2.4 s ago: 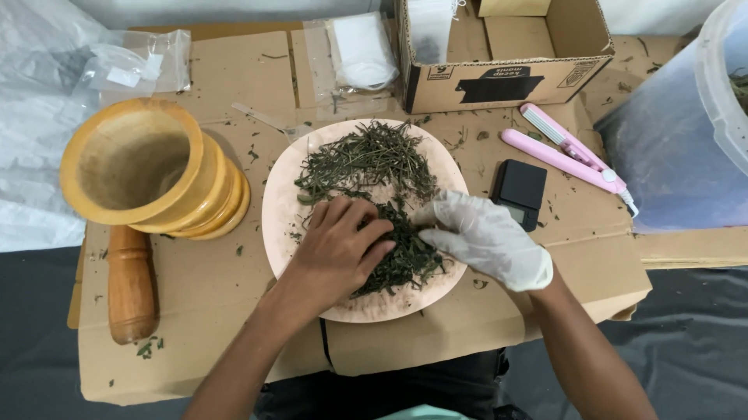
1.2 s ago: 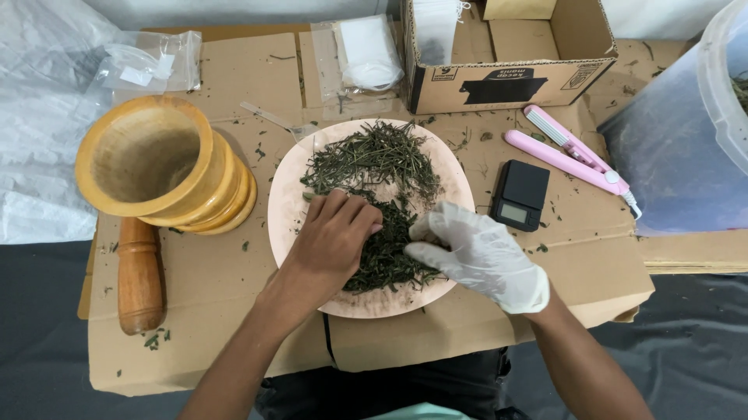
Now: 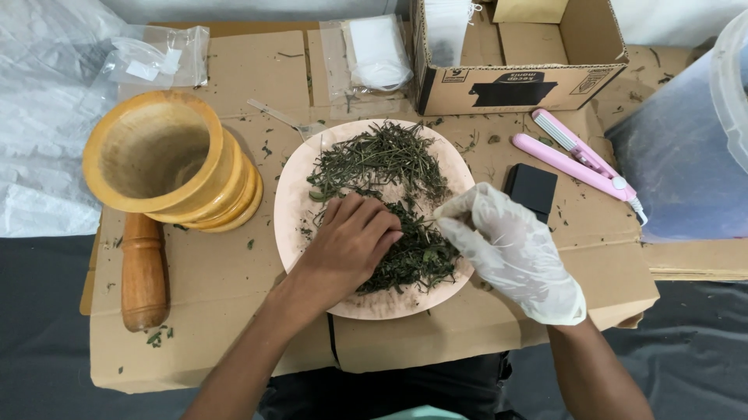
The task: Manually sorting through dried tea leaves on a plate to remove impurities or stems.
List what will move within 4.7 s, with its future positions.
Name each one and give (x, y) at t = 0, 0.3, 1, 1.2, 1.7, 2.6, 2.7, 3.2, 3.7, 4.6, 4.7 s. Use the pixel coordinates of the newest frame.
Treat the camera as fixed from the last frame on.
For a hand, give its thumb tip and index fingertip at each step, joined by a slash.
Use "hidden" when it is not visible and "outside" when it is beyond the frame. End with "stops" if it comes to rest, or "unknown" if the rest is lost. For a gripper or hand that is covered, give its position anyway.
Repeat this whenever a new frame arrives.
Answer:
thin dried tea stem: (430, 220) (434, 217) (450, 194) (448, 147) hidden hidden hidden hidden hidden hidden hidden
left hand: (398, 235)/(391, 233) (395, 230)/(390, 228) (389, 229)/(381, 229) (385, 228)/(380, 229) (369, 224)/(371, 222) (398, 237)/(390, 225) (400, 237)/(398, 234) (396, 232)/(395, 230) (404, 259)/(382, 250) (398, 239)/(394, 242) (401, 238)/(394, 240)
right hand: (443, 224)/(442, 215) (445, 220)/(445, 213) (448, 197)/(449, 195) (458, 164)/(455, 166) (413, 224)/(404, 216) (417, 240)/(414, 227) (411, 243)/(409, 228) (407, 233)/(402, 221) (413, 155)/(412, 146) (408, 234)/(402, 217) (409, 238)/(408, 220)

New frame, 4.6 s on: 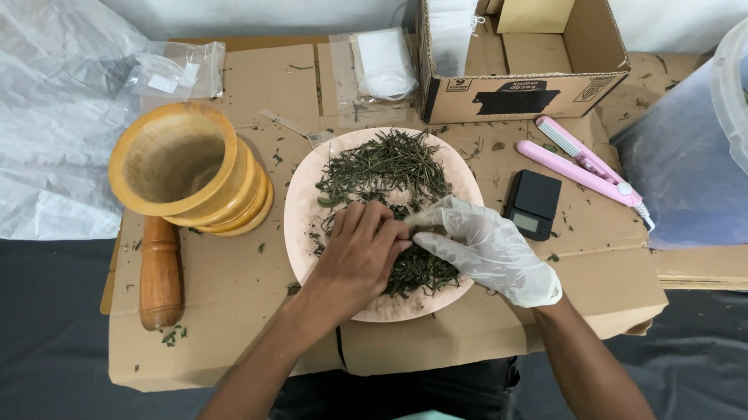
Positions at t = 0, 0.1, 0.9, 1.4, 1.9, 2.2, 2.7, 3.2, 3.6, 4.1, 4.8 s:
thin dried tea stem: (411, 234) (411, 237) (417, 230) (423, 149) hidden hidden hidden hidden hidden hidden hidden
left hand: (404, 243)/(399, 246) (406, 242)/(400, 243) (415, 248)/(404, 239) (386, 234)/(385, 233) (394, 246)/(388, 246) (408, 265)/(394, 256) (396, 244)/(390, 248) (399, 242)/(399, 242) (413, 247)/(400, 229) (395, 230)/(397, 228) (419, 245)/(413, 244)
right hand: (412, 238)/(407, 221) (413, 241)/(413, 224) (428, 236)/(421, 230) (418, 151)/(423, 159) (429, 250)/(426, 225) (431, 242)/(427, 227) (446, 225)/(439, 214) (417, 237)/(412, 223) (424, 222)/(419, 217) (412, 142)/(417, 141) (440, 237)/(442, 225)

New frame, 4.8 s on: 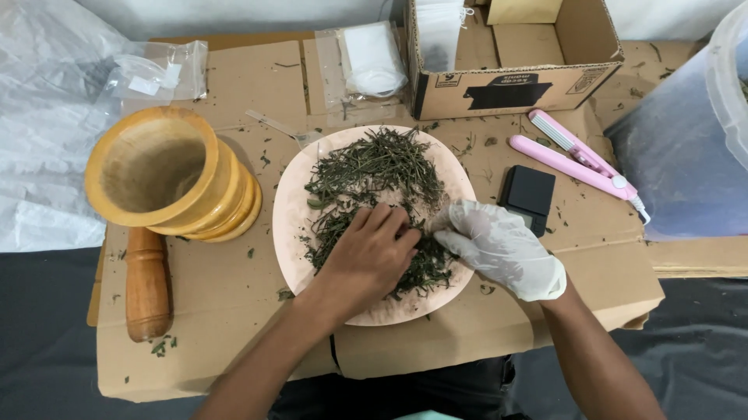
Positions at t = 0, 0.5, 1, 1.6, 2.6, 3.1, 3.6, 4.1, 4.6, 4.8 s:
thin dried tea stem: hidden hidden hidden hidden hidden (380, 226) (409, 159) hidden hidden hidden
left hand: (411, 246)/(406, 245) (430, 240)/(412, 239) (415, 241)/(408, 242) (409, 227)/(410, 229) (365, 233)/(361, 231) (369, 228)/(368, 230) (353, 224)/(351, 227) (346, 275)/(324, 271) (335, 260)/(323, 264) (330, 254)/(323, 263)
right hand: (432, 238)/(434, 225) (446, 230)/(442, 219) (443, 234)/(438, 221) (429, 241)/(420, 225) (390, 178)/(389, 153) (396, 226)/(384, 211) (405, 168)/(405, 164) (380, 252)/(369, 222) (405, 251)/(403, 236) (381, 249)/(372, 208)

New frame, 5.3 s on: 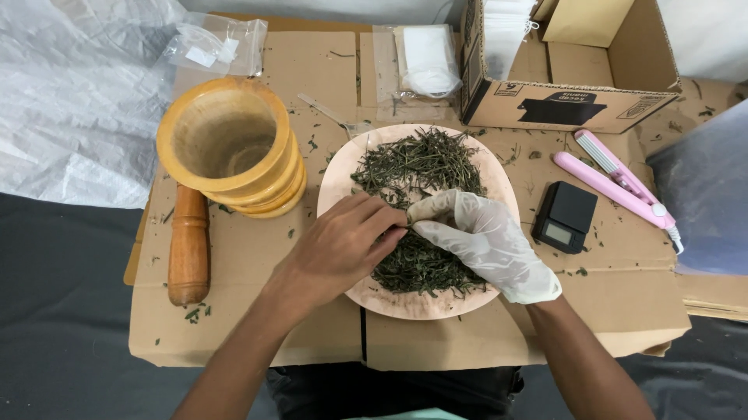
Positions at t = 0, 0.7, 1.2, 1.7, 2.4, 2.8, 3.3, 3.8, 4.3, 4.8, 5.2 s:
left hand: (400, 232)/(400, 230) (395, 233)/(390, 229) (412, 235)/(404, 232) (425, 236)/(431, 235) (399, 231)/(382, 226) (386, 233)/(376, 234) (372, 231)/(376, 228) (381, 229)/(392, 230) (382, 226)/(379, 228) (376, 223)/(374, 218) (375, 219)/(375, 217)
right hand: (406, 227)/(402, 211) (434, 213)/(428, 204) (426, 224)/(421, 218) (425, 227)/(422, 222) (461, 160)/(464, 165) (416, 242)/(411, 227) (421, 252)/(414, 232) (413, 224)/(409, 196) (443, 212)/(433, 200) (438, 191)/(429, 172) (411, 238)/(407, 230)

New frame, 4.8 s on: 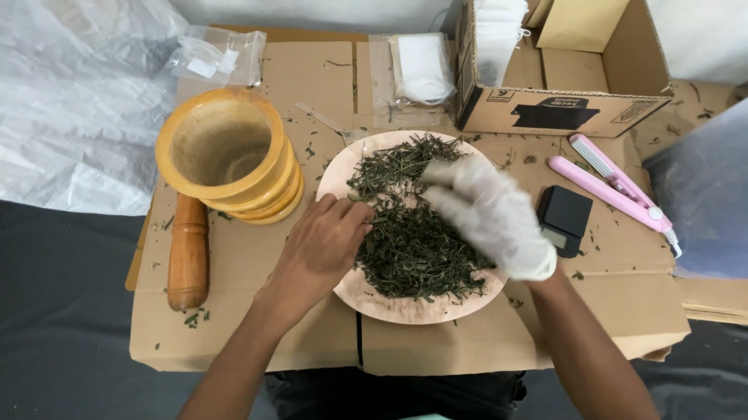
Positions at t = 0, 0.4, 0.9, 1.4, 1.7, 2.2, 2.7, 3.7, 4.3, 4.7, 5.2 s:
thin dried tea stem: hidden hidden hidden hidden hidden hidden hidden hidden (391, 225) (389, 224) (427, 212)
left hand: (368, 229)/(367, 223) (368, 225)/(367, 223) (375, 228)/(370, 231) (376, 230)/(371, 231) (374, 230)/(370, 231) (382, 222)/(377, 223) (395, 219)/(393, 207) (374, 228)/(378, 233) (382, 230)/(390, 225) (382, 233)/(391, 222) (376, 231)/(383, 229)
right hand: (426, 196)/(418, 178) (403, 243)/(399, 235) (414, 250)/(413, 241) (388, 229)/(385, 215) (385, 231)/(391, 223) (403, 234)/(400, 226) (413, 219)/(410, 215) (415, 243)/(408, 232) (402, 227)/(398, 216) (400, 230)/(391, 215) (430, 213)/(429, 212)

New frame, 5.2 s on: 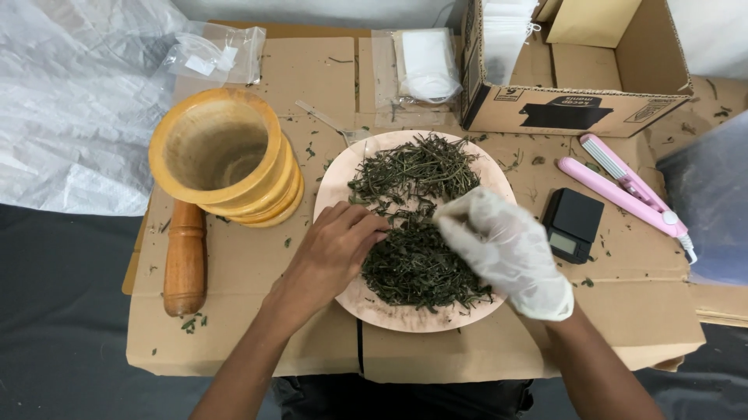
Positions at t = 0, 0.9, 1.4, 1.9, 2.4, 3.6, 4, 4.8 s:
thin dried tea stem: hidden (399, 221) (405, 214) (458, 155) hidden hidden hidden hidden
left hand: (380, 235)/(387, 233) (385, 234)/(391, 226) (402, 238)/(393, 221) (373, 226)/(377, 224) (387, 243)/(388, 243) (390, 244)/(395, 243) (407, 259)/(400, 260) (407, 252)/(405, 252)
right hand: (436, 219)/(435, 217) (421, 222)/(413, 211) (424, 210)/(421, 204) (456, 160)/(460, 161) (418, 274)/(410, 258) (425, 198)/(424, 190) (430, 259)/(428, 247) (449, 248)/(448, 240)

